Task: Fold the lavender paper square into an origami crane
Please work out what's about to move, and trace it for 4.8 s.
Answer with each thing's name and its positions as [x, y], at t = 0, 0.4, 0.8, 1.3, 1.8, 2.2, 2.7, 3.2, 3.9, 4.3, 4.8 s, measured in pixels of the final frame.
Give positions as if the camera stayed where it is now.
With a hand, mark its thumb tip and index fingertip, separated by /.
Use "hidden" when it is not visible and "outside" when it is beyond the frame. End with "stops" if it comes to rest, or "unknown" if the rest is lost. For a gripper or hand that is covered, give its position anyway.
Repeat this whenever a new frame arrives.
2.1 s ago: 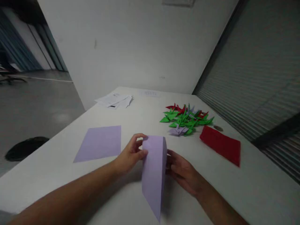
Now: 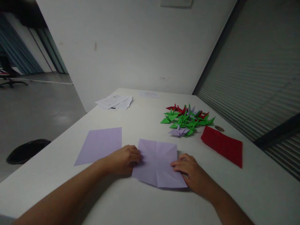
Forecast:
creased lavender origami paper: [157, 163] [156, 157] [157, 167] [162, 175] [169, 189] [169, 189] [169, 191] stops
left hand: [133, 167]/[141, 170] [137, 168]/[143, 171] [139, 192]/[148, 184] [140, 211]/[155, 183] outside/[158, 211] outside/[153, 215] [149, 214]/[158, 197] [148, 207]/[155, 199] [146, 206]/[153, 197] stops
right hand: [177, 172]/[171, 172] [178, 173]/[171, 171] [178, 165]/[174, 166] [178, 160]/[181, 168] [172, 159]/[175, 166] [171, 159]/[173, 164] [172, 159]/[174, 163] [172, 158]/[174, 163] [171, 158]/[175, 162] [171, 158]/[174, 162] [168, 157]/[174, 162]

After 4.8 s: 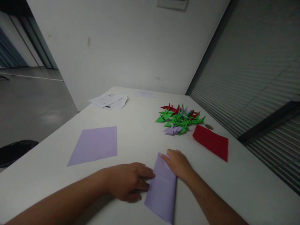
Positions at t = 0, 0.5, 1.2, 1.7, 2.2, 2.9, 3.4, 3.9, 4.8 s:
creased lavender origami paper: [162, 187] [162, 187] [162, 186] [162, 186] [162, 187] [163, 186] [164, 189] [163, 190] [165, 178]
left hand: [140, 201]/[147, 193] [140, 202]/[147, 193] [140, 202]/[146, 193] [140, 202]/[147, 192] [140, 202]/[146, 194] [140, 198]/[151, 192] [161, 185]/[162, 182] unknown
right hand: [162, 154]/[167, 158] [162, 153]/[167, 158] [162, 153]/[168, 158] [162, 153]/[167, 158] [162, 153]/[169, 154] [166, 151]/[173, 151] stops

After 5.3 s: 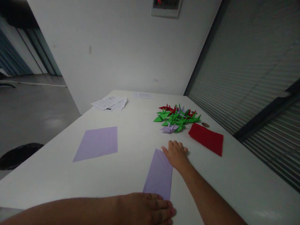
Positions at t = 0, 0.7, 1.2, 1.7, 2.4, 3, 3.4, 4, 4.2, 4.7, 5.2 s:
creased lavender origami paper: [159, 176] [152, 155] [152, 149] [152, 152] [152, 152] [150, 145] [147, 144] stops
left hand: outside/[172, 222] [139, 194]/[147, 182] [137, 160]/[139, 159] [135, 157]/[136, 158] [132, 148]/[134, 150] [136, 146]/[137, 134] [133, 140]/[129, 127] [135, 146]/[134, 138] [134, 143]/[133, 136] [133, 142]/[135, 135] [132, 142]/[136, 138]
right hand: [163, 147]/[169, 147] [167, 146]/[172, 146] [166, 147]/[166, 144] [164, 150]/[163, 144] [162, 149]/[164, 152] [164, 143]/[167, 146] [164, 144]/[167, 142] [163, 145]/[164, 140] [162, 146]/[163, 140] [160, 148]/[161, 140] [161, 147]/[161, 145]

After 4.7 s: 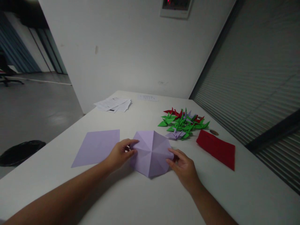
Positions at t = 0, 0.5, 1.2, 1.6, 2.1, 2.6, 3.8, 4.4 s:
creased lavender origami paper: [151, 153] [151, 153] [151, 157] [150, 166] [152, 171] [152, 173] [144, 169] [145, 170]
left hand: [136, 150]/[138, 142] [136, 150]/[140, 145] [137, 151]/[139, 151] [140, 159]/[143, 159] [145, 167]/[148, 157] [151, 170]/[150, 160] [145, 166]/[143, 159] [146, 164]/[143, 157]
right hand: [166, 159]/[167, 149] [168, 158]/[167, 156] [165, 161]/[164, 162] [163, 165]/[163, 165] [157, 169]/[156, 163] [155, 172]/[152, 163] [148, 166]/[146, 170] [148, 166]/[147, 169]

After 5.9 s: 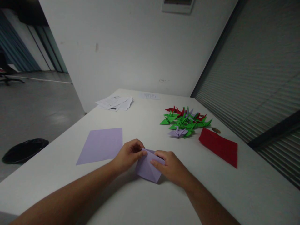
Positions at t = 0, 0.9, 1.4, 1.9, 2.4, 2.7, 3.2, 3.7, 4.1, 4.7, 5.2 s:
creased lavender origami paper: [150, 166] [153, 164] [154, 165] [154, 167] [154, 173] [154, 175] [154, 178] [154, 175] [152, 164] [149, 155] [149, 154]
left hand: [148, 152]/[143, 151] [147, 152]/[141, 152] [147, 154]/[141, 152] [147, 153]/[142, 152] [148, 158]/[146, 162] [147, 159]/[144, 164] [149, 160]/[145, 166] [149, 168]/[144, 167] [146, 158]/[144, 159] [143, 150]/[141, 151] [143, 149]/[140, 150]
right hand: [151, 161]/[154, 166] [157, 151]/[162, 154] [158, 151]/[159, 148] [159, 149]/[159, 154] [157, 152]/[157, 158] [155, 153]/[156, 158] [154, 156]/[154, 161] [155, 154]/[155, 158] [152, 161]/[152, 159] [157, 154]/[157, 157] [161, 152]/[162, 158]

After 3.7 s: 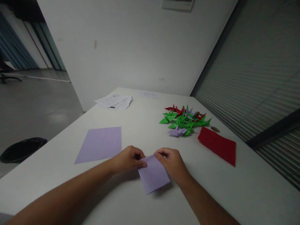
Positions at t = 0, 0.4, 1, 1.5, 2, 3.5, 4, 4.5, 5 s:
creased lavender origami paper: [153, 174] [151, 163] [149, 154] [148, 153] [149, 152] [152, 144] [153, 143] [153, 143] [152, 145]
left hand: [148, 167]/[143, 166] [146, 158]/[143, 159] [142, 149]/[140, 150] [142, 148]/[139, 149] [142, 148]/[139, 150] [149, 157]/[146, 152] [150, 160]/[148, 151] [152, 161]/[148, 148] [147, 151]/[144, 148]
right hand: [155, 153]/[154, 157] [151, 160]/[151, 158] [156, 153]/[157, 156] [160, 151]/[161, 157] [161, 150]/[163, 156] [147, 153]/[147, 152] [148, 152]/[151, 152] [147, 152]/[149, 155] [146, 155]/[149, 155]

